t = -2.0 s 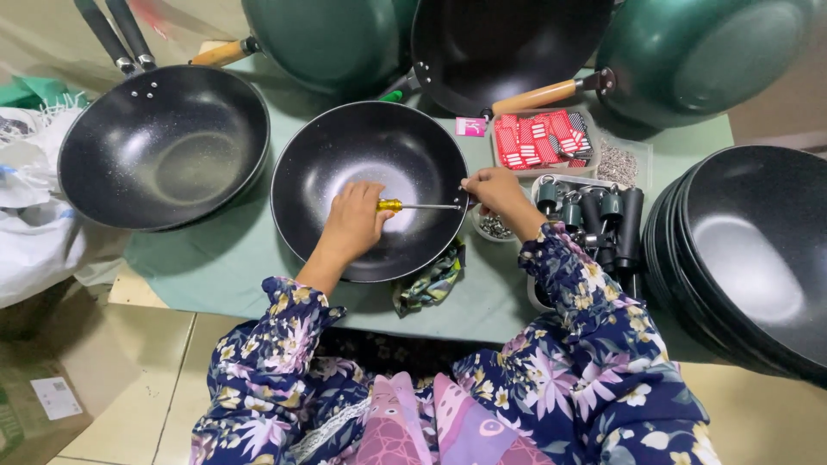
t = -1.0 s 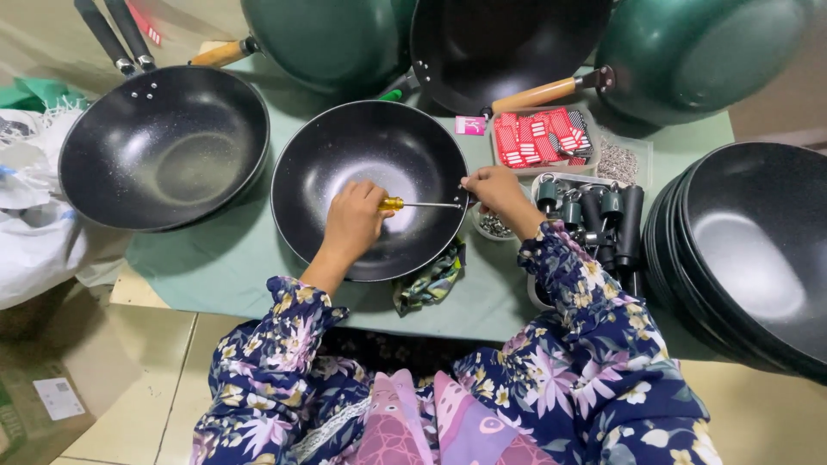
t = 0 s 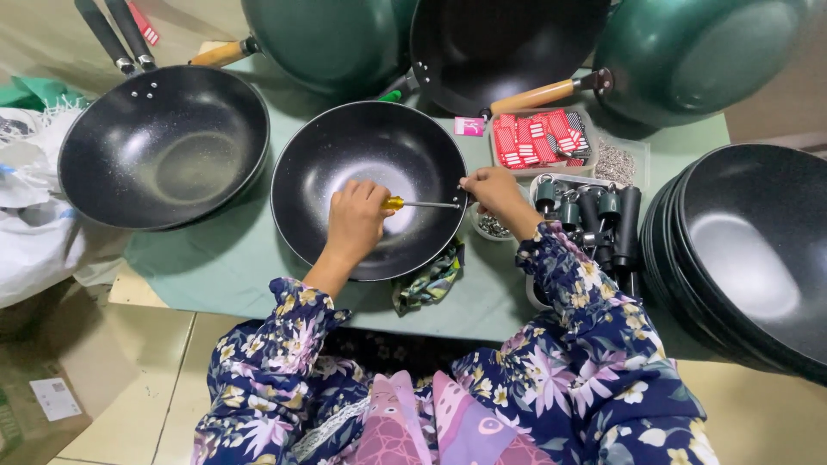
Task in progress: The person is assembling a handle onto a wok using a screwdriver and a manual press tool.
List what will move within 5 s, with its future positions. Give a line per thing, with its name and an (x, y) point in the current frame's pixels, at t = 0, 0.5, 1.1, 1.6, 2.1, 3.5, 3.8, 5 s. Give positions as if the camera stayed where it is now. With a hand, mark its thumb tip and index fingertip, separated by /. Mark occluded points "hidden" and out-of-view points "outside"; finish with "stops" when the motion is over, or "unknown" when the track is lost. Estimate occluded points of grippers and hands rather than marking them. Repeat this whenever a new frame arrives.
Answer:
yellow-handled screwdriver: (406, 203) (405, 207) (406, 209) (422, 204) (550, 241) (555, 253) stops
black cylindrical wok handle: hidden hidden hidden hidden (573, 266) (573, 266) (573, 266) (486, 226)
left hand: (394, 211)/(385, 200) (388, 216)/(382, 204) (390, 216)/(387, 206) (413, 221)/(409, 207) (527, 260)/(526, 245) (522, 273)/(519, 250) (514, 279)/(512, 255) (471, 221)/(464, 189)
right hand: (464, 182)/(465, 188) (465, 181)/(465, 188) (463, 182)/(465, 188) (489, 179)/(488, 181) (583, 185)/(577, 185) (555, 227)/(580, 240) (555, 219)/(576, 230) (491, 249)/(485, 216)

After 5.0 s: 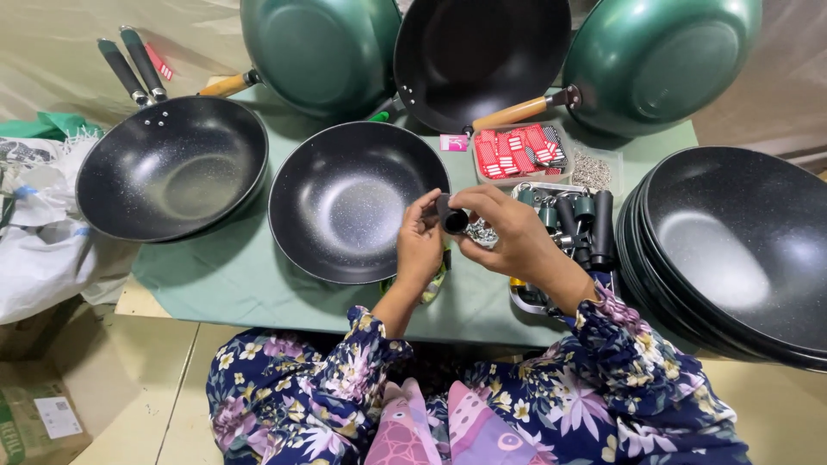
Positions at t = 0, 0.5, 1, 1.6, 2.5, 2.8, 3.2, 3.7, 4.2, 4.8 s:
black cylindrical wok handle: (451, 214) (429, 197) (458, 214) (440, 198) (461, 205) (505, 185) (514, 176) (511, 192) (516, 195) (521, 194)
left hand: (446, 218)/(438, 188) (411, 191)/(374, 164) (476, 223)/(451, 187) (413, 216)/(397, 193) (431, 205)/(428, 190) (481, 204)/(463, 178) (477, 212)/(481, 194) (468, 209)/(470, 189) stops
right hand: (457, 235)/(447, 203) (457, 224)/(460, 196) (448, 217)/(452, 196) (468, 207)/(470, 172) (482, 223)/(480, 192) (511, 203)/(514, 180) (517, 196)/(529, 178) (524, 207)/(524, 188) (522, 209)/(522, 191) (533, 208)/(533, 188)

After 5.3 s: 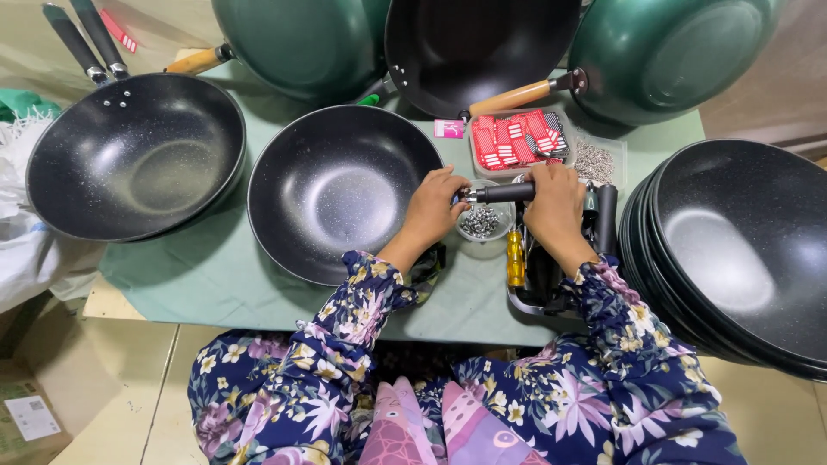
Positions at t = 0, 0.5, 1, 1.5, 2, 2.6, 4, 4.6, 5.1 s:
right hand: (534, 202)/(530, 183) (532, 200)/(522, 180) (518, 208)/(511, 186) (519, 207)/(513, 186) (534, 207)/(525, 187) (516, 211)/(509, 188) (530, 207)/(524, 188) (525, 209)/(518, 191) (528, 206)/(526, 186)

